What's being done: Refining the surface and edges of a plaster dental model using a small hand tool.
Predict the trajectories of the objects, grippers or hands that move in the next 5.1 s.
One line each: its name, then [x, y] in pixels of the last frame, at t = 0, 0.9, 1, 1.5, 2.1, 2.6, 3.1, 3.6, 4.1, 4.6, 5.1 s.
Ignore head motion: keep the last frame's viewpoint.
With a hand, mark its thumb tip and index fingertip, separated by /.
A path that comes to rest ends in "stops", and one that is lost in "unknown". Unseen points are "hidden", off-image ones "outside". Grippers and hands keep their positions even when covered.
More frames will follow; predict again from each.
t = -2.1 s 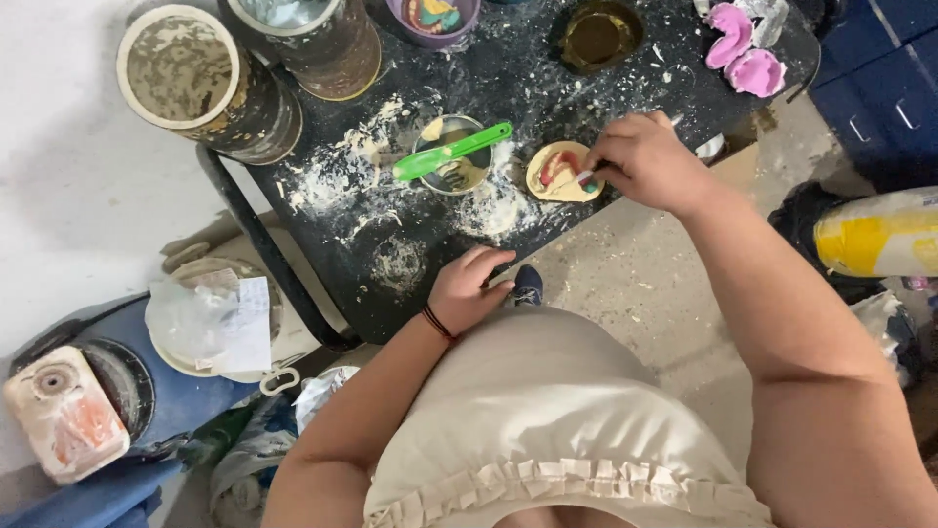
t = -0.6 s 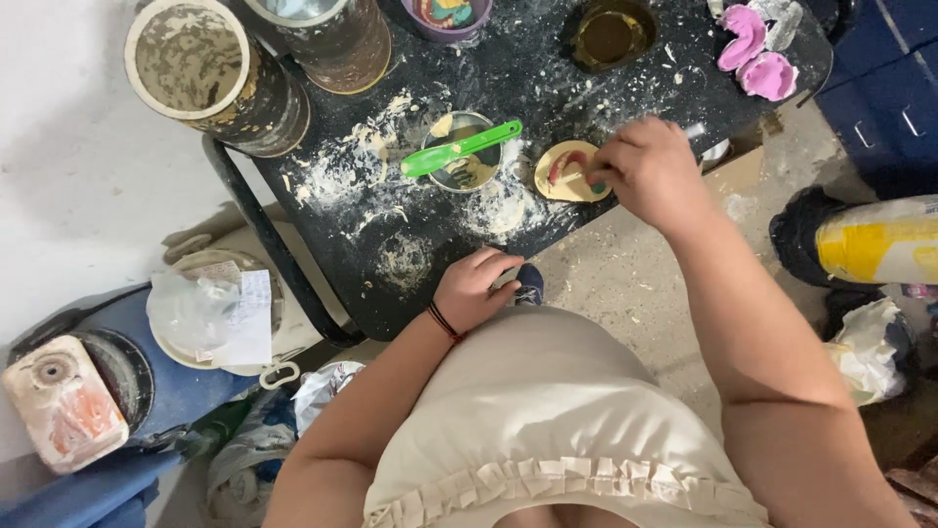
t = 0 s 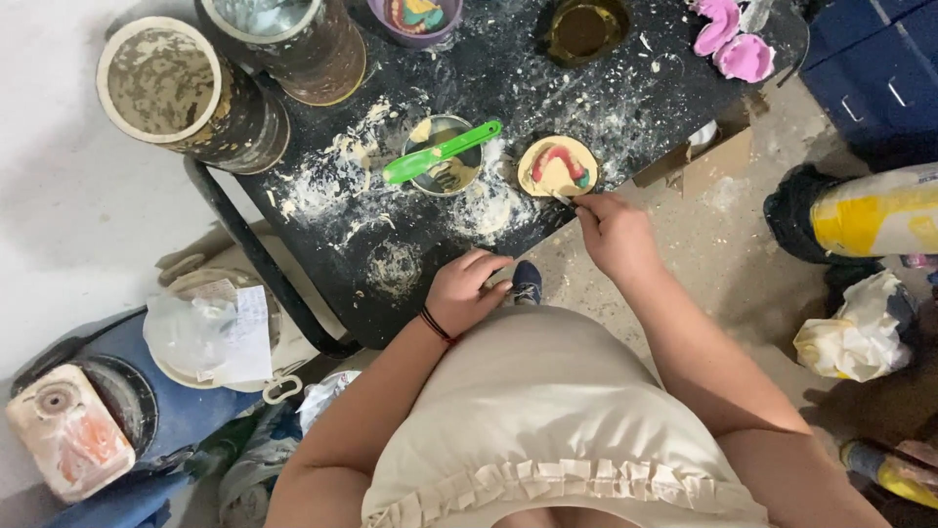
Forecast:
small metal sculpting spatula: [572, 205] [567, 207] [567, 207] [575, 200] [575, 201] [573, 208] [578, 205] [553, 166] [542, 171] [540, 172] [548, 165]
right hand: [581, 208]/[576, 200] [576, 215]/[572, 205] [573, 214]/[570, 205] [583, 208]/[578, 200] [585, 211]/[583, 203] [582, 213]/[580, 207] [588, 213]/[586, 205] [559, 155]/[573, 170] [554, 155]/[562, 169] [545, 151]/[556, 168] [556, 159]/[564, 167]

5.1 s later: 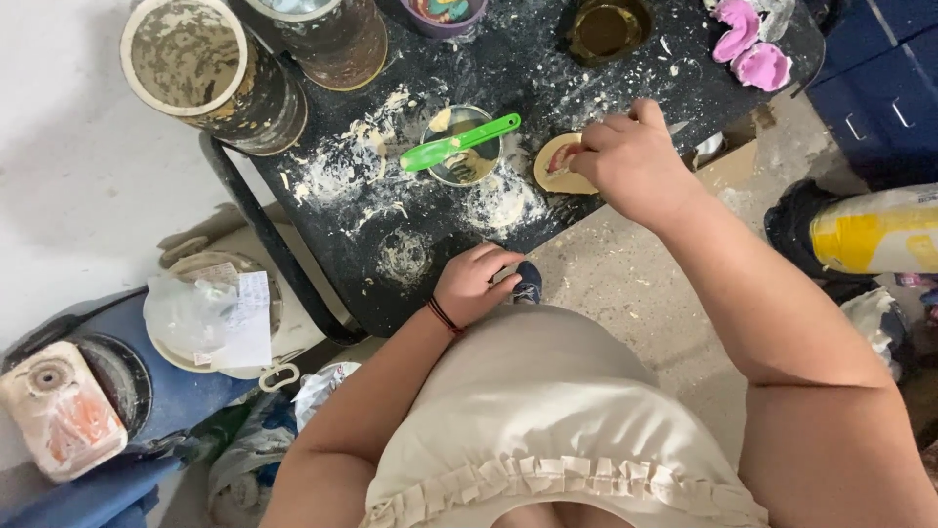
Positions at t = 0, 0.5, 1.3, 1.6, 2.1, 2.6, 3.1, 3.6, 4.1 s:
small metal sculpting spatula: [567, 161] [568, 126] [515, 165] [496, 178] [656, 159] [644, 157] [620, 156] [628, 145] [619, 147]
left hand: [519, 272]/[523, 259] [515, 272]/[518, 253] [477, 185]/[453, 96] [474, 189]/[454, 102] [534, 268]/[543, 228] [588, 254]/[584, 231] [594, 257]/[589, 238] stops
right hand: [575, 155]/[583, 164] [585, 133]/[580, 119] [523, 158]/[525, 174] [512, 179]/[510, 175] [667, 168]/[667, 158] [645, 159]/[643, 150] [624, 154]/[622, 148] [628, 141]/[629, 139] [625, 139]/[624, 137]

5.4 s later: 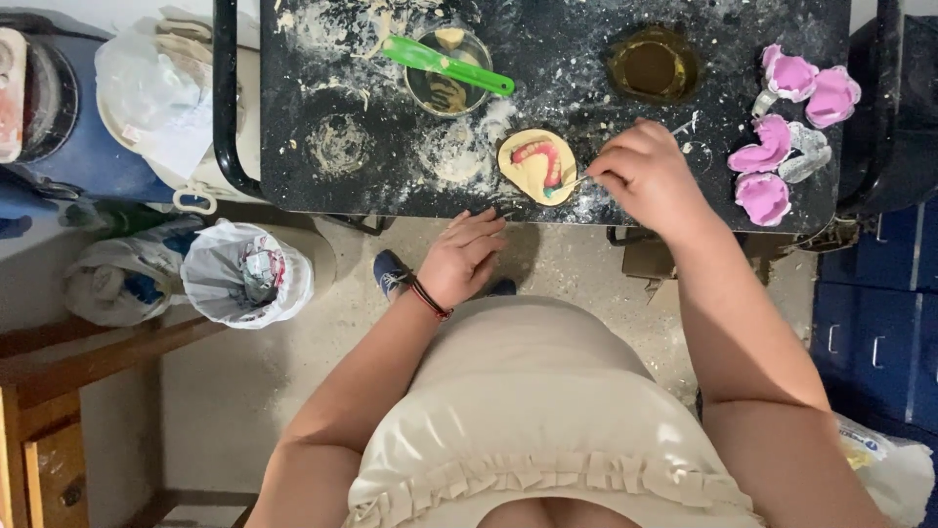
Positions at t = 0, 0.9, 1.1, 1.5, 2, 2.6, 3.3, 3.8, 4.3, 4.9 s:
small metal sculpting spatula: [585, 176] [589, 156] [559, 129] [518, 110] [473, 88] [468, 104] [572, 209] [577, 200] [570, 197] [561, 184]
left hand: [498, 254]/[503, 244] [497, 252]/[501, 244] [486, 227]/[489, 213] [479, 116]/[472, 4] [472, 129]/[461, 7] [459, 124]/[450, 9] [483, 243]/[491, 216] [479, 240]/[487, 222] stops
right hand: [594, 174]/[589, 174] [593, 162]/[593, 152] [563, 136]/[562, 124] [506, 126]/[497, 122] [538, 105]/[521, 106] [481, 97]/[480, 106] [581, 217]/[574, 212] [589, 199]/[577, 203] [585, 188]/[575, 198] [576, 172]/[570, 179]

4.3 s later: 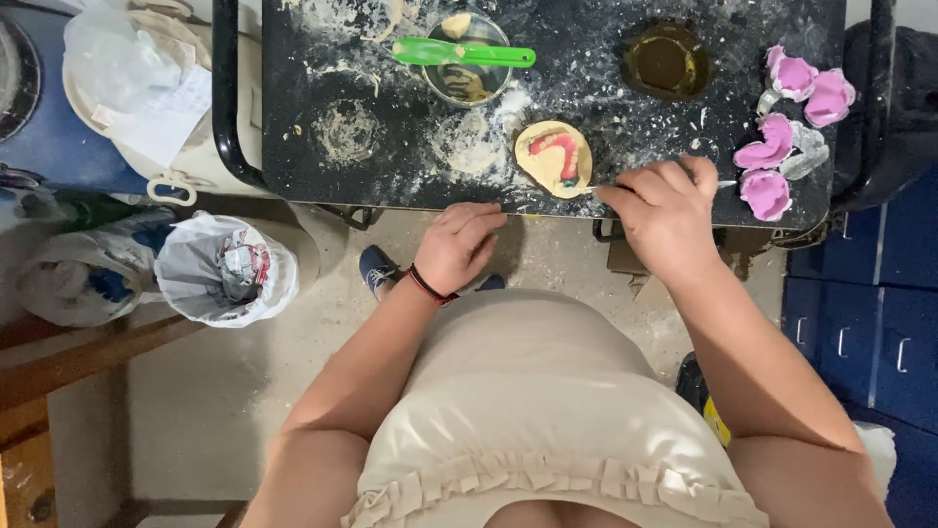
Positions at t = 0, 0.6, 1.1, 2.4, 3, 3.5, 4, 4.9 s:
small metal sculpting spatula: [598, 188] [585, 176] [586, 172] [579, 208] [600, 202] [609, 190] [613, 180] [624, 175]
right hand: [614, 179]/[603, 190] [602, 164]/[595, 171] [609, 163]/[603, 167] [590, 221]/[588, 208] [611, 208]/[608, 202] [622, 192]/[618, 187] [629, 178]/[620, 175] [639, 175]/[633, 176]

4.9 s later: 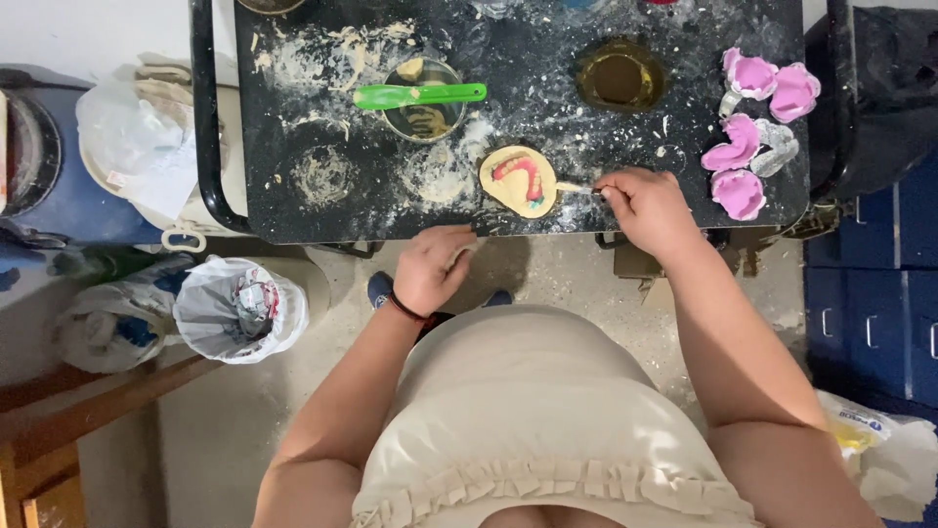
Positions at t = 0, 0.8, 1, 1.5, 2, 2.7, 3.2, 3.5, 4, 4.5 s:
small metal sculpting spatula: [589, 189] [582, 187] [587, 181] [589, 203] [587, 218] [567, 214] [562, 216] [568, 210] [568, 203] [571, 203]
left hand: [470, 251]/[477, 237] [497, 211]/[504, 130] [495, 205]/[505, 127] [503, 217]/[491, 143] [519, 225]/[493, 152] [482, 265]/[485, 214] [464, 254]/[472, 236] stops
right hand: [603, 188]/[599, 189] [587, 184]/[584, 186] [597, 180]/[592, 180] [597, 209]/[592, 203] [594, 224]/[589, 218] [573, 218]/[571, 209] [567, 221]/[570, 212] [577, 219]/[574, 209] [581, 217]/[577, 206] [587, 217]/[580, 204]

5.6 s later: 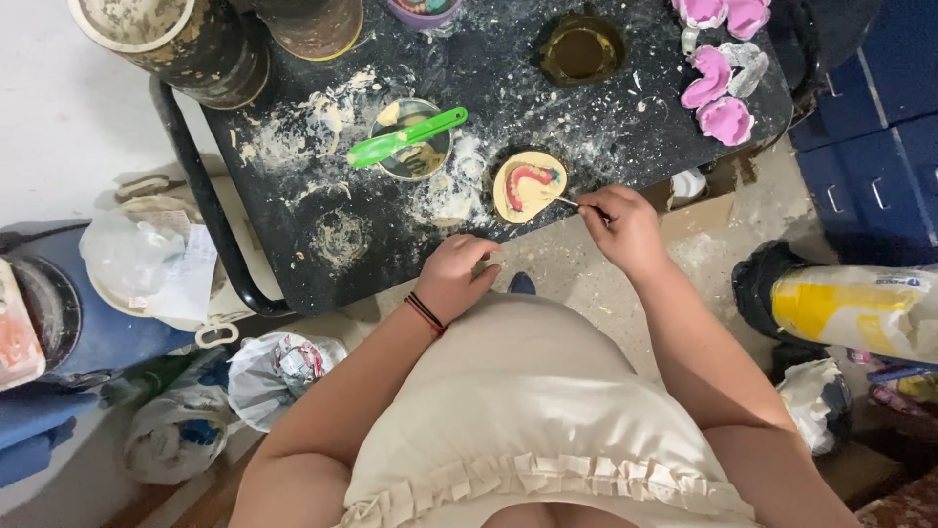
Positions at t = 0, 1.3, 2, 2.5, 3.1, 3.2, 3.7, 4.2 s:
small metal sculpting spatula: [579, 205] [451, 156] [490, 154] [602, 165] [568, 140] [573, 147] [528, 144] [554, 143]
left hand: [495, 265]/[496, 248] [453, 164]/[414, 77] [457, 156]/[415, 74] [528, 243]/[499, 153] [523, 272]/[479, 192] [520, 276]/[480, 196] [514, 277]/[477, 198] [510, 274]/[477, 199]
right hand: [582, 205]/[578, 199] [477, 171]/[465, 156] [503, 160]/[500, 166] [608, 167]/[590, 180] [575, 147]/[572, 137] [575, 152]/[567, 140] [544, 139]/[529, 137] [568, 138]/[554, 136]

